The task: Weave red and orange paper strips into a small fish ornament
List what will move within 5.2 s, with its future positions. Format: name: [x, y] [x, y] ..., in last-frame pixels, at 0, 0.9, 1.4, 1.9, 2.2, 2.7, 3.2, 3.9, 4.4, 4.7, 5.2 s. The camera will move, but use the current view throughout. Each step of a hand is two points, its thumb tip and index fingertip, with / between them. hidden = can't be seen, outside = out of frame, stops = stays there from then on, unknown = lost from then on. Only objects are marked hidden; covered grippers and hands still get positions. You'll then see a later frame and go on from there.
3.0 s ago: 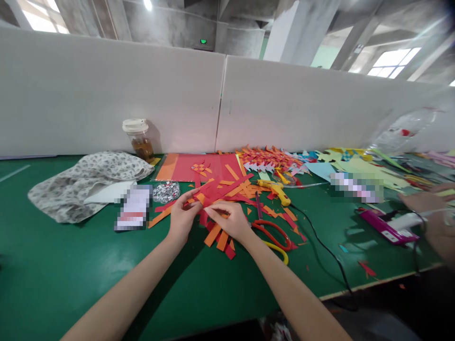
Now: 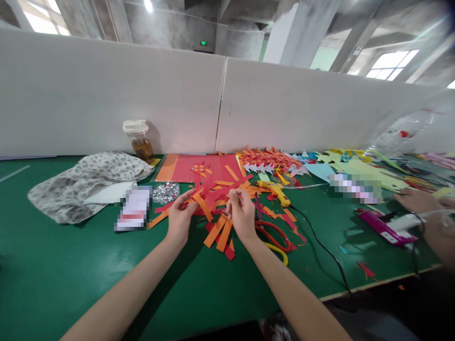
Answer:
woven red and orange paper strip piece: [201, 202] [206, 202] [206, 203] [207, 204] [207, 204] [207, 201] [208, 202] [210, 202] [212, 203] [213, 207] [213, 209]
left hand: [201, 202]/[194, 190] [206, 203]/[201, 192] [206, 203]/[201, 193] [205, 204]/[202, 193] [205, 205]/[201, 192] [206, 205]/[203, 194] [206, 205]/[202, 194] [208, 205]/[204, 194] [210, 207]/[207, 196] [212, 213]/[214, 204] [213, 207]/[214, 207]
right hand: [231, 192]/[229, 197] [217, 202]/[220, 194] [219, 202]/[219, 199] [220, 204]/[219, 204] [221, 205]/[220, 206] [218, 200]/[226, 201] [219, 198]/[229, 199] [225, 193]/[234, 190] [225, 194]/[234, 190] [222, 197]/[228, 192] [217, 204]/[220, 197]

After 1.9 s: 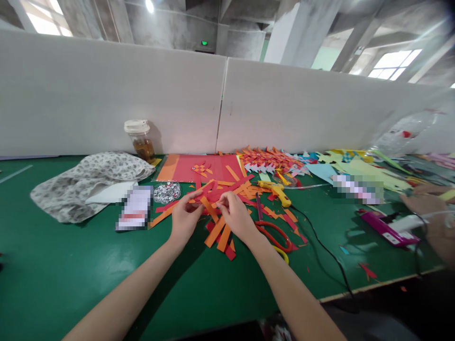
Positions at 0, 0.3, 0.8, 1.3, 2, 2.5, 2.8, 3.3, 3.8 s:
left hand: [206, 204]/[202, 193] [206, 204]/[202, 192] [206, 205]/[203, 194] [206, 205]/[203, 194] [209, 205]/[204, 194] [211, 207]/[207, 196] [213, 212]/[214, 204] [214, 207]/[214, 207] [211, 207]/[211, 208]
right hand: [221, 204]/[220, 204] [222, 205]/[221, 206] [219, 200]/[226, 201] [220, 198]/[230, 199] [226, 193]/[234, 190] [226, 194]/[235, 191] [223, 197]/[229, 192] [218, 204]/[221, 197] [216, 204]/[221, 200]

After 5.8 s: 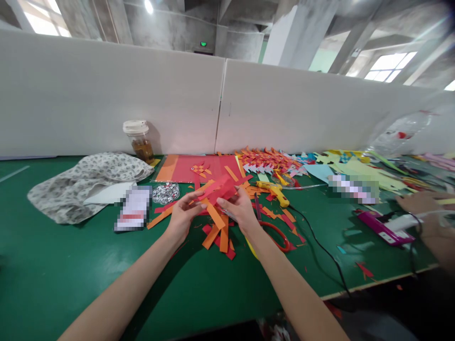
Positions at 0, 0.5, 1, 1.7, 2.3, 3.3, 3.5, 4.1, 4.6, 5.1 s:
woven red and orange paper strip piece: [214, 199] [217, 202] [216, 204] [217, 204] [216, 203] [205, 199] [203, 200] [203, 201] [208, 199] [210, 200]
left hand: [207, 205]/[203, 193] [210, 203]/[210, 199] [209, 204]/[209, 201] [213, 205]/[208, 206] [217, 210]/[209, 206] [213, 208]/[209, 207] [210, 205]/[209, 202] [210, 204]/[209, 204] [207, 201]/[204, 204] [215, 210]/[208, 206]
right hand: [220, 199]/[227, 188] [218, 203]/[222, 193] [217, 203]/[219, 195] [217, 203]/[224, 195] [216, 203]/[222, 195] [214, 207]/[215, 201] [214, 209]/[214, 201] [211, 210]/[213, 209] [214, 207]/[216, 208] [216, 204]/[217, 206]

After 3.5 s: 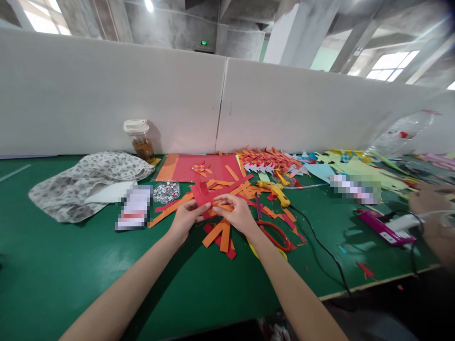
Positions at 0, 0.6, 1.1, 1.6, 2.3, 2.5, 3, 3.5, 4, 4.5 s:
woven red and orange paper strip piece: [204, 199] [203, 200] [209, 198] [211, 199] [213, 202] [212, 202] [208, 200] [211, 197] [214, 196] [208, 197]
left hand: [210, 204]/[209, 202] [211, 204]/[210, 203] [208, 200]/[205, 203] [215, 209]/[209, 206] [222, 218]/[215, 214] [221, 217]/[215, 218] [218, 211]/[216, 212] [180, 195]/[171, 183] [212, 206]/[205, 192] [217, 210]/[213, 201]
right hand: [214, 208]/[214, 200] [212, 209]/[213, 208] [215, 206]/[216, 207] [216, 203]/[218, 205] [215, 204]/[220, 209] [216, 203]/[219, 208] [214, 206]/[215, 204] [218, 202]/[220, 201] [218, 201]/[220, 200] [215, 206]/[217, 204]

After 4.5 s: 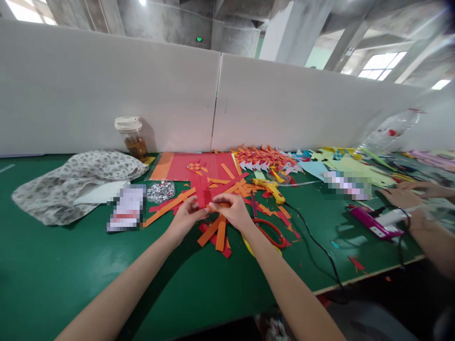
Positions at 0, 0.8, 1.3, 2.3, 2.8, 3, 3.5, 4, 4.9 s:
woven red and orange paper strip piece: [203, 196] [180, 188] [183, 187] [198, 192] [190, 188] [188, 189] [201, 197] [206, 200] [202, 195]
red paper strip: [215, 240] [215, 240] [207, 243] [215, 191] [230, 186] [236, 184] [219, 191] [216, 193] [208, 189]
left hand: [212, 209]/[208, 199] [193, 195]/[188, 196] [193, 195]/[189, 193] [206, 203]/[207, 200] [200, 198]/[200, 195] [197, 196]/[196, 196] [208, 205]/[211, 199] [213, 211]/[213, 208] [208, 206]/[210, 201]
right hand: [210, 205]/[212, 203] [204, 215]/[209, 210] [200, 222]/[207, 220] [221, 189]/[224, 192] [229, 185]/[234, 189] [239, 181]/[244, 185] [217, 196]/[224, 188] [215, 197]/[219, 188] [210, 203]/[211, 199]

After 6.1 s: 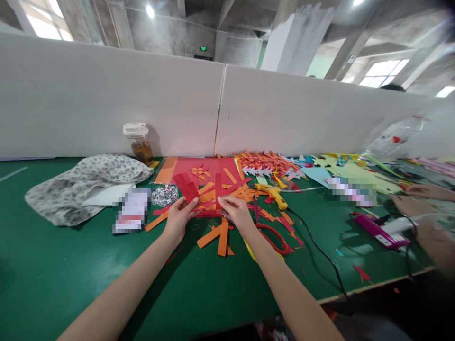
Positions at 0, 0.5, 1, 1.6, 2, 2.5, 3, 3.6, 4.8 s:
woven red and orange paper strip piece: [188, 189] [191, 192] [191, 200] [206, 209] [211, 213] [209, 212] [200, 203] [197, 203] [209, 198]
red paper strip: [218, 189] [210, 200] [209, 198] [219, 217] [220, 215] [218, 215] hidden hidden hidden
left hand: [199, 199]/[197, 197] [202, 201]/[200, 197] [209, 207]/[205, 206] [218, 221]/[216, 211] [221, 227]/[219, 220] [222, 226]/[220, 224] [211, 209]/[209, 205] stops
right hand: [219, 198]/[216, 203] [212, 209]/[211, 202] [211, 210]/[222, 186] [215, 209]/[218, 193] [216, 205]/[220, 192] [215, 206]/[219, 192] [213, 207]/[216, 202] [217, 203]/[220, 196] [214, 208]/[221, 190]

